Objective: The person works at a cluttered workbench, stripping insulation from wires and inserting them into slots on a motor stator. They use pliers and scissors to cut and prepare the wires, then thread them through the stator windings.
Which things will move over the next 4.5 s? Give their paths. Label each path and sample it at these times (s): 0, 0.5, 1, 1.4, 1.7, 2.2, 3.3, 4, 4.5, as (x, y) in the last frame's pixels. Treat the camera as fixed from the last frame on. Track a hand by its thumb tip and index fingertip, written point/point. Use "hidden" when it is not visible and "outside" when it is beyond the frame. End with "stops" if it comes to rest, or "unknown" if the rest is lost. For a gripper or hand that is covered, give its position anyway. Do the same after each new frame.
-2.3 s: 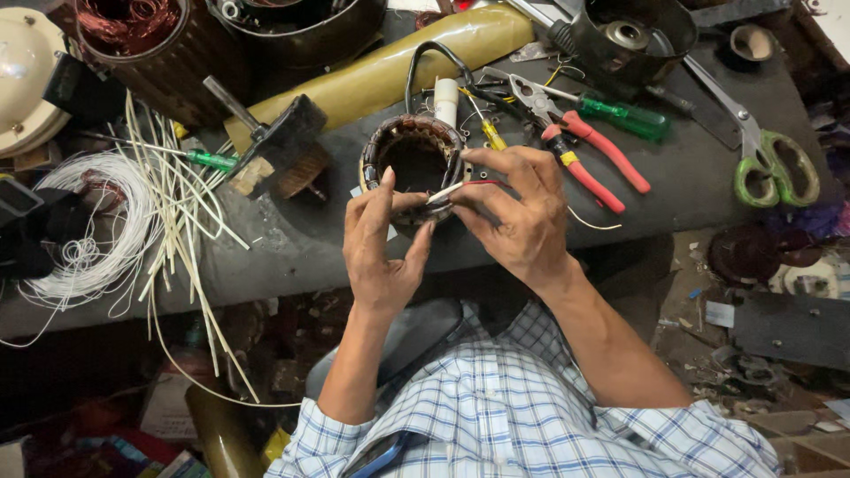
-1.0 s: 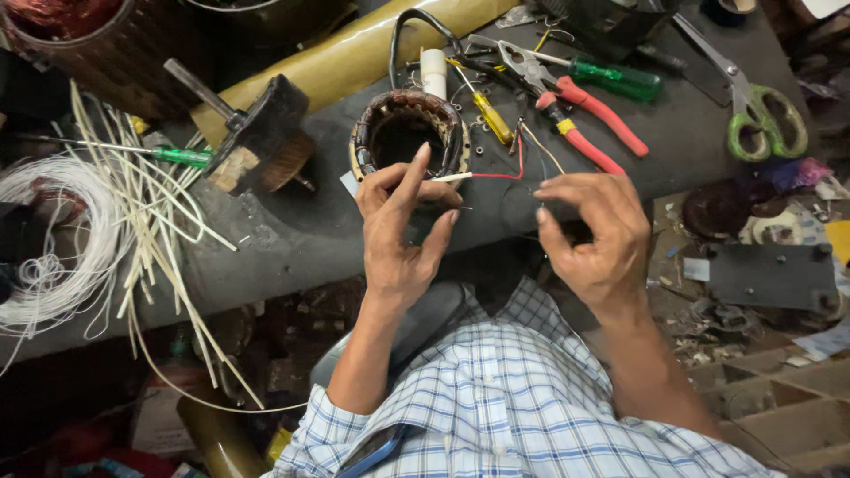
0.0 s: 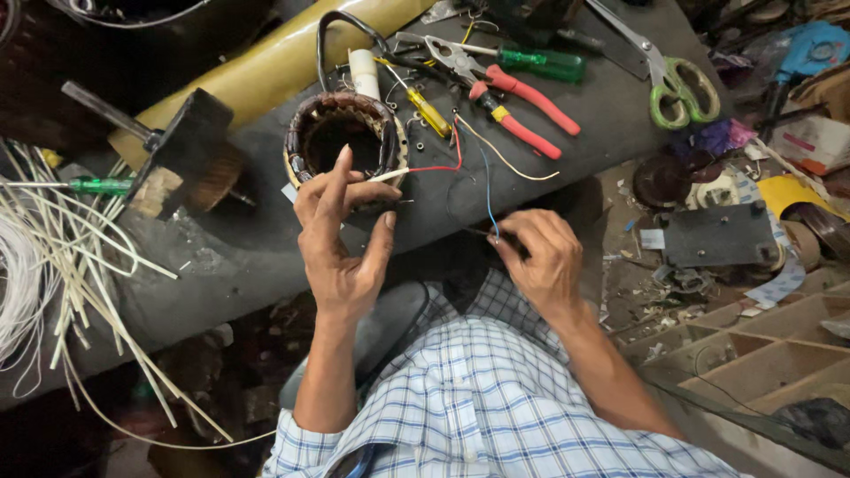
thin black lead wire: (475, 230) (444, 261) (381, 238) (339, 229) (323, 231) (313, 235) (327, 231) stops
left hand: (391, 216)/(348, 149) (386, 218)/(343, 149) (378, 221)/(331, 150) (375, 223)/(319, 149) (384, 220)/(330, 151) (385, 218)/(334, 148) (380, 219)/(335, 146) stops
right hand: (492, 238)/(502, 228) (473, 264)/(479, 251) (411, 231)/(413, 222) (397, 216)/(402, 206) (407, 216)/(406, 199) (404, 212)/(406, 200) (407, 207)/(403, 208) (404, 208)/(400, 211) (415, 203)/(402, 212)

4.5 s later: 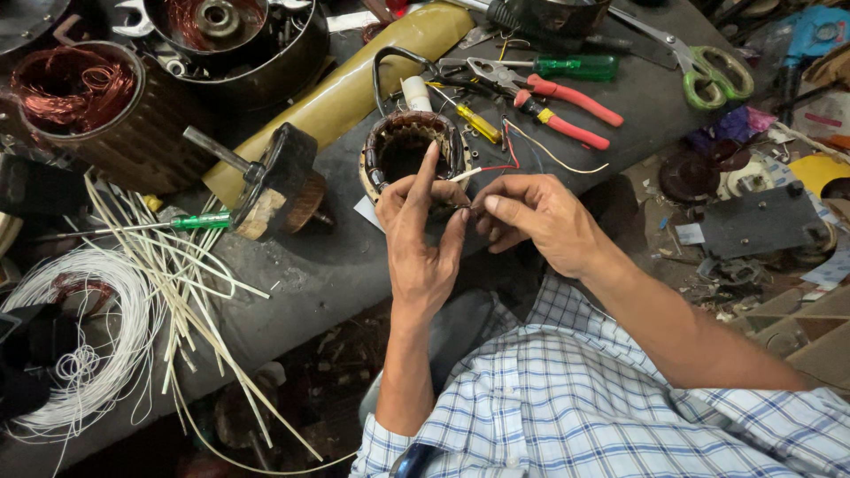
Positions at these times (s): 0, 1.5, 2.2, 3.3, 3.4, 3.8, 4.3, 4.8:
right hand: (491, 199)/(477, 210) (484, 206)/(479, 208) (495, 213)/(492, 189) (489, 217)/(496, 196) (478, 213)/(490, 202) (485, 202)/(480, 216) (476, 216)/(488, 206) (486, 202)/(478, 213)

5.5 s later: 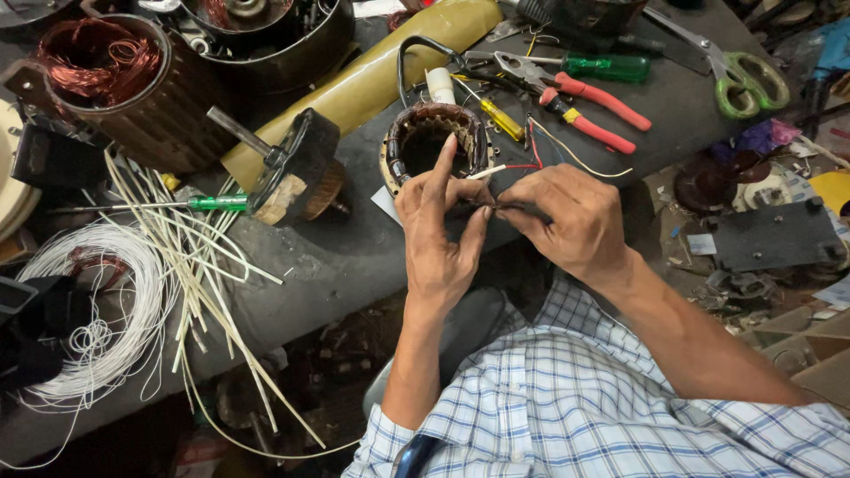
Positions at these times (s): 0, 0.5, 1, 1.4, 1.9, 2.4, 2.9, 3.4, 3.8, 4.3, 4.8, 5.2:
red-handled pliers: (556, 93) (556, 93) (556, 93) (556, 93) (556, 93) (556, 93) (556, 93) (556, 93) (556, 93) (556, 93) (556, 93) (550, 109)
thin black lead wire: (494, 204) (493, 207) (496, 208) (486, 208) (492, 210) (494, 211) (499, 205) (501, 199) (503, 203) (516, 214) (554, 206) (548, 210)
left hand: (487, 211)/(449, 140) (488, 212)/(448, 139) (489, 216)/(451, 143) (481, 215)/(446, 143) (486, 213)/(454, 141) (490, 215)/(457, 142) (491, 212)/(458, 143) (488, 211)/(454, 146) (489, 211)/(447, 146) (484, 216)/(475, 158) (537, 221)/(542, 181) (524, 220)/(529, 187)
right hand: (498, 210)/(512, 195) (506, 214)/(508, 205) (510, 210)/(506, 210) (499, 218)/(506, 203) (501, 211)/(503, 210) (501, 219)/(510, 207) (504, 216)/(511, 199) (505, 214)/(512, 182) (509, 219)/(516, 192) (536, 222)/(539, 206) (584, 167)/(594, 152) (591, 153)/(598, 122)

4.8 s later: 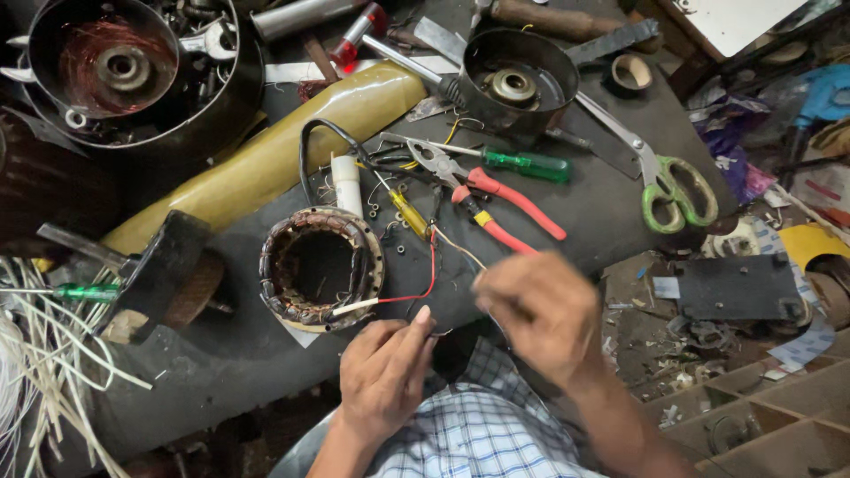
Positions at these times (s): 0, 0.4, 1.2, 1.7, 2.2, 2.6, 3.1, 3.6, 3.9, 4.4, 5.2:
red-handled pliers: (471, 189) (470, 197) (480, 213) stops
thin black lead wire: (444, 332) (444, 327) (452, 350) (395, 373) (435, 385) (437, 380) (439, 375) (476, 338) (486, 329) (490, 335) (476, 335)
short white insulation sleeve: hidden (493, 178) hidden hidden hidden hidden (531, 275) (513, 331) (519, 324) (522, 315) (492, 335)
left hand: (430, 340)/(426, 310) (422, 331)/(420, 306) (436, 356)/(443, 324) (365, 378)/(359, 359) (427, 385)/(418, 348) (433, 385)/(432, 353) (430, 384)/(425, 354) (458, 353)/(465, 338) (469, 340)/(475, 330) (470, 343)/(475, 332) (479, 345)/(478, 331)
right hand: (477, 293)/(486, 281) (500, 261)/(507, 230) (485, 187)/(486, 174) (492, 182)/(476, 168) (482, 198)/(466, 181) (506, 223)/(507, 204) (529, 275)/(521, 266) (521, 331)/(509, 319) (520, 320)/(506, 307) (522, 318)/(516, 299) (491, 337)/(493, 325)

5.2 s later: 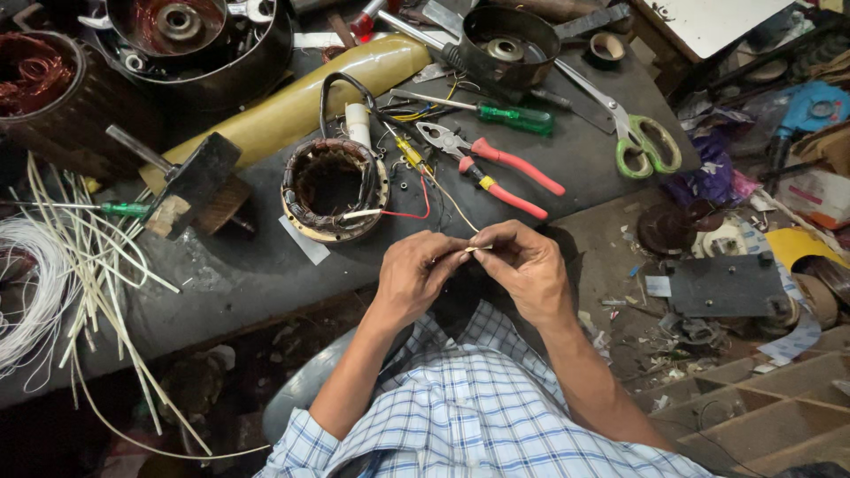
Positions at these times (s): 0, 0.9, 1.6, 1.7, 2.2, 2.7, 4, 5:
thin black lead wire: (464, 250) (454, 257) (462, 255) (462, 254) (457, 255) (458, 254) (484, 243) (481, 241)
short white insulation sleeve: (478, 248) (471, 255) (478, 251) (479, 249) (473, 252) (473, 249) (512, 231) (505, 220)
left hand: (466, 258)/(465, 247) (455, 256)/(458, 199) (456, 260)/(453, 200) (456, 262)/(450, 203) (451, 262)/(437, 193) (452, 260)/(432, 189) (465, 259)/(473, 241) (463, 261)/(472, 243)
right hand: (478, 257)/(480, 243) (467, 261)/(471, 252) (470, 256)/(473, 248) (469, 257)/(473, 249) (466, 259)/(470, 249) (474, 254)/(476, 227) (508, 225)/(516, 202) (511, 212)/(522, 193)

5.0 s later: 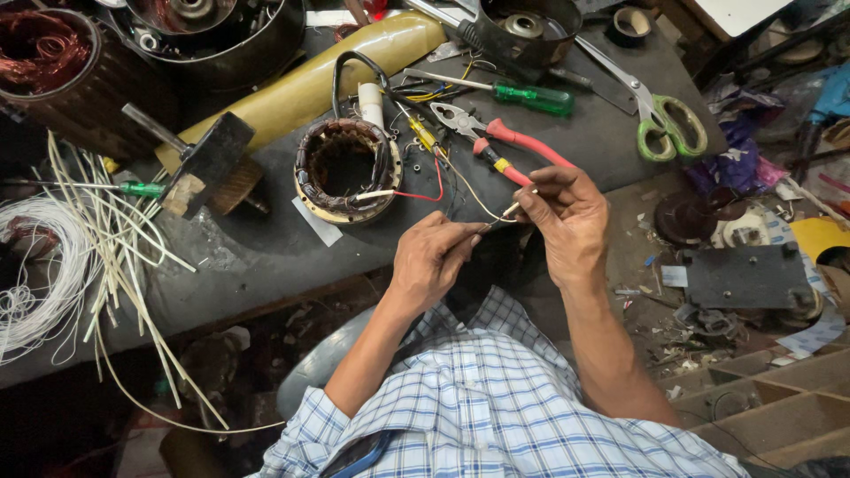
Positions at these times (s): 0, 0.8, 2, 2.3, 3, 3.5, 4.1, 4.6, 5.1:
thin black lead wire: (493, 224) (489, 228) (472, 236) (478, 233) (479, 239) (472, 237) (457, 238) (430, 230) (434, 229)
short white insulation sleeve: (518, 203) (516, 215) (490, 230) (491, 230) (487, 239) (495, 233) (459, 246) (428, 235) (425, 237)
left hand: (473, 245)/(483, 226) (474, 246)/(484, 229) (475, 247)/(479, 231) (471, 244)/(477, 196) (471, 248)/(473, 186) (465, 243)/(467, 186) (466, 256)/(469, 228) (426, 240)/(443, 230) (426, 242)/(443, 232)
right hand: (524, 195)/(536, 175) (522, 211)/(528, 195) (491, 232)/(498, 218) (497, 231)/(499, 218) (492, 243)/(490, 231) (494, 250)/(499, 222) (469, 248)/(476, 233) (438, 229)/(444, 217) (439, 240)/(436, 220)

